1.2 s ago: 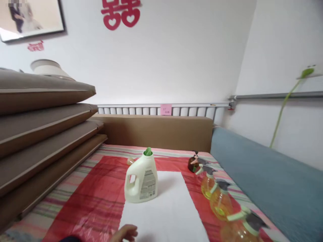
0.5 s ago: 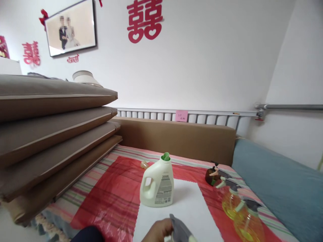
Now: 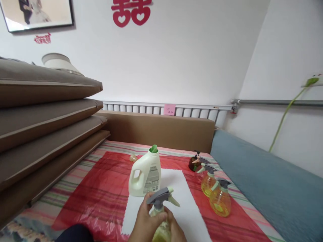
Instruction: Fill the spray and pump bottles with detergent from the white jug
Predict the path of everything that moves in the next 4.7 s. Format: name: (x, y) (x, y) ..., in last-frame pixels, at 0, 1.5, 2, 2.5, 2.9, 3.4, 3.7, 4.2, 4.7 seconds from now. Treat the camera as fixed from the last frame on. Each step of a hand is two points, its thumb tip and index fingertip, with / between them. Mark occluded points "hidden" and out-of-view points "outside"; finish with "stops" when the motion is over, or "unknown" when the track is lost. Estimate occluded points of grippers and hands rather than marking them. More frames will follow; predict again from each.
white detergent jug: (146, 174) (146, 174) (147, 173) (143, 173) stops
clear yellow spray bottle: (161, 233) hidden (175, 190) (177, 176) (173, 160) (172, 154) (172, 152) (171, 150) (170, 149)
grey trigger spray head with tube: (161, 198) (116, 163) (124, 162) (126, 158) (127, 156) stops
left hand: (166, 215)/(163, 199) (114, 164)/(120, 166) (125, 162)/(132, 163) unknown

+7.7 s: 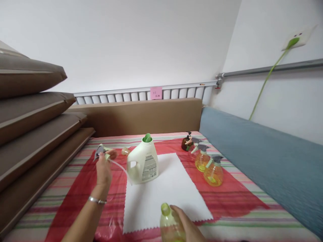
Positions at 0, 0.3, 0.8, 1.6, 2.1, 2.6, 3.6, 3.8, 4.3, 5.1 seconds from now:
clear yellow spray bottle: (172, 227) (150, 231) (144, 238) outside outside (137, 241) outside outside outside outside
grey trigger spray head with tube: (101, 151) (82, 168) (118, 195) (119, 201) (109, 199) (93, 200) (98, 203) (102, 202) (107, 203) (106, 196)
left hand: (103, 153)/(115, 152) (86, 174)/(107, 163) (123, 200)/(137, 197) (131, 207)/(138, 218) (117, 201)/(127, 213) (100, 200)/(116, 208) (109, 205)/(123, 215) (114, 204)/(125, 212) (119, 208)/(130, 213) (114, 203)/(123, 205)
right hand: outside/(167, 205) outside/(151, 203) outside/(143, 205) outside/(140, 218) (149, 220)/(146, 212) outside/(152, 212) (158, 234)/(144, 220) (159, 224)/(137, 229) (162, 219)/(137, 238) outside/(146, 223)

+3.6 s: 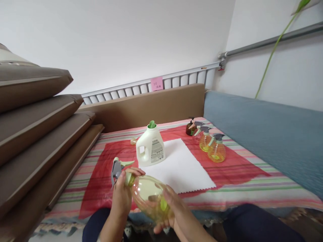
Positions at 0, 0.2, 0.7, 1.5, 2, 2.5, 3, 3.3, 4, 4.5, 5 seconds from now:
clear yellow spray bottle: (151, 199) (153, 200) (155, 198) (153, 198) (155, 194) (156, 194) (154, 197) (154, 196) (153, 195) (158, 196) (158, 195)
grey trigger spray head with tube: (118, 170) (120, 171) (124, 171) (123, 167) (126, 164) (131, 161) (129, 160) (128, 160) (126, 161) (133, 162) (134, 162)
left hand: (126, 171)/(138, 177) (129, 171)/(139, 177) (134, 174)/(143, 178) (130, 170)/(136, 173) (133, 171)/(133, 171) (135, 169)/(133, 169) (132, 168)/(131, 169) (131, 169)/(130, 169) (131, 170)/(128, 169) (135, 171)/(138, 166) (137, 172)/(134, 167)
right hand: (165, 187)/(154, 183) (165, 183)/(150, 190) (169, 182)/(151, 196) (161, 218)/(156, 185) (156, 216)/(164, 183) (165, 196)/(160, 185) (156, 218)/(161, 183) (158, 224)/(163, 182) (166, 201)/(162, 185) (171, 186)/(152, 201) (172, 186)/(154, 198)

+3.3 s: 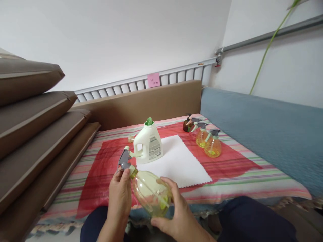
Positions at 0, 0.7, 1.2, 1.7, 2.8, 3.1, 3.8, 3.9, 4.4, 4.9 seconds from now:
clear yellow spray bottle: (152, 194) (152, 192) (157, 193) (156, 192) (157, 195) (155, 195) (156, 191) (156, 191) (155, 192) (161, 188)
left hand: (129, 168)/(128, 168) (128, 169)/(125, 168) (132, 170)/(136, 164) (134, 170)/(132, 166) (129, 167)/(130, 167) (127, 168)/(128, 169) (127, 170)/(127, 168) (128, 171)/(126, 168) (131, 170)/(129, 167) (135, 173)/(131, 169)
right hand: (156, 221)/(162, 179) (165, 198)/(160, 182) (169, 182)/(150, 198) (170, 182)/(152, 196) (167, 211)/(167, 179) (167, 206)/(165, 180) (170, 197)/(166, 180) (170, 198)/(167, 180) (171, 194)/(163, 184) (177, 177)/(158, 182)

